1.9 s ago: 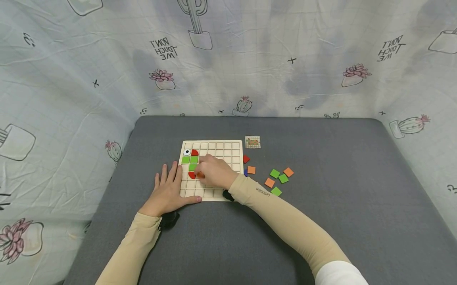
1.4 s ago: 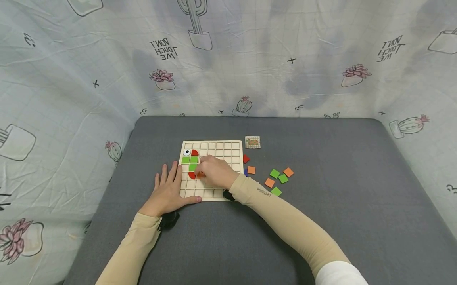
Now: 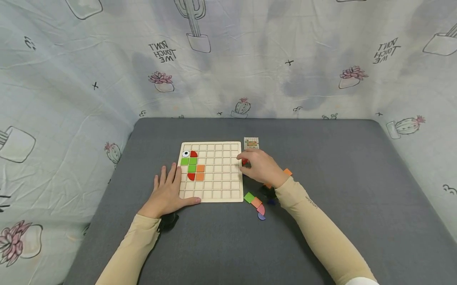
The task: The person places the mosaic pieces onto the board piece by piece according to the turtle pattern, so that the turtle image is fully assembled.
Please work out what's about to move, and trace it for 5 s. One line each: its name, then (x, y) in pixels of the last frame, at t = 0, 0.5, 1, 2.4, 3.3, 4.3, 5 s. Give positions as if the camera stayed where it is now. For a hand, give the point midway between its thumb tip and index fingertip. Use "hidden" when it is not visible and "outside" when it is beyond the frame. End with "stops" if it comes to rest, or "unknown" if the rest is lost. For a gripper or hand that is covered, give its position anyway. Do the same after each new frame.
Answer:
orange square tile: hidden (251, 170) (250, 170) (237, 167) (212, 163) (208, 167) (208, 169)
right hand: (237, 165) (245, 170) (245, 172) (230, 170) (206, 166) stops

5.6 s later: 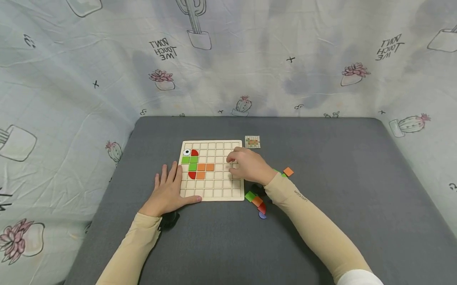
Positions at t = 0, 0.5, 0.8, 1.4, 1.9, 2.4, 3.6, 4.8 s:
green square tile: (274, 173) (274, 173) (274, 173) (274, 173) (275, 173) (275, 173) (235, 174) (209, 173)
right hand: (227, 168) (244, 173) (252, 175) (268, 177) (269, 175) (269, 176) (230, 179) (203, 177)

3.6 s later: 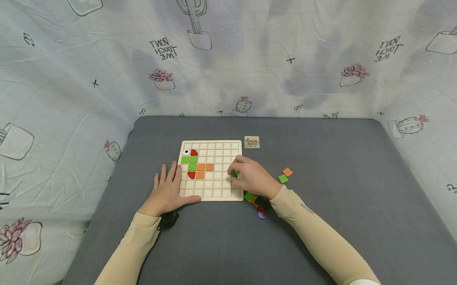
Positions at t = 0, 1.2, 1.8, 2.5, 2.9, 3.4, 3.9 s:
green square tile: (234, 174) (209, 172) stops
right hand: (230, 179) (203, 177) (203, 178) (205, 178) (215, 173) (230, 174) (244, 178)

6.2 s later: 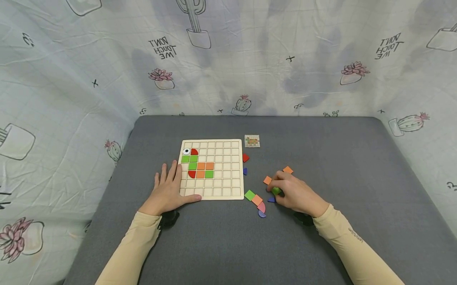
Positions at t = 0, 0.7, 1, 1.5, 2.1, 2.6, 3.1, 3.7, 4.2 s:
green square tile: (276, 190) (274, 185) (265, 180) (239, 167) (219, 163) stops
right hand: (273, 196) (268, 191) (258, 184) (233, 171) (213, 168) (209, 168) (211, 168) (220, 167) (233, 173)

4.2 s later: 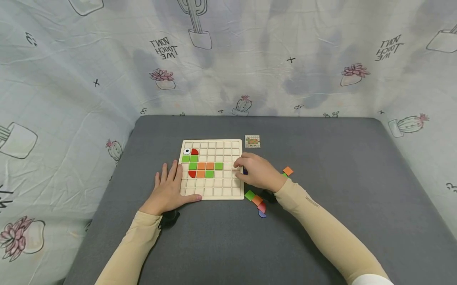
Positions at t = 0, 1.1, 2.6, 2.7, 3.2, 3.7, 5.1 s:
orange square tile: (257, 199) (258, 199) (253, 188) (250, 187) (236, 179) (222, 172) (218, 173)
right hand: (234, 173) (249, 200) (247, 194) (245, 193) (232, 184) (218, 177) (214, 175)

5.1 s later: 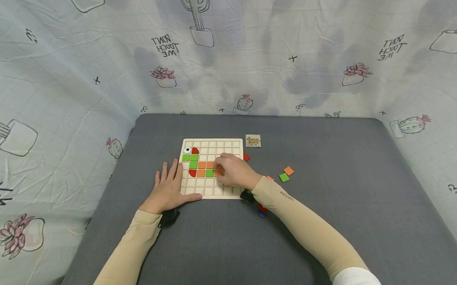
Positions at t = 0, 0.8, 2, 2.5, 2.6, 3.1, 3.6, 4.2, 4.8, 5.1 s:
orange square tile: (288, 170) (288, 170) (289, 170) (289, 171) (289, 171) (289, 172) (282, 168) (253, 169) (233, 164) (229, 164)
right hand: (215, 174) (241, 182) (287, 172) (287, 174) (286, 174) (285, 175) (278, 172) (248, 173) (229, 167) (224, 167)

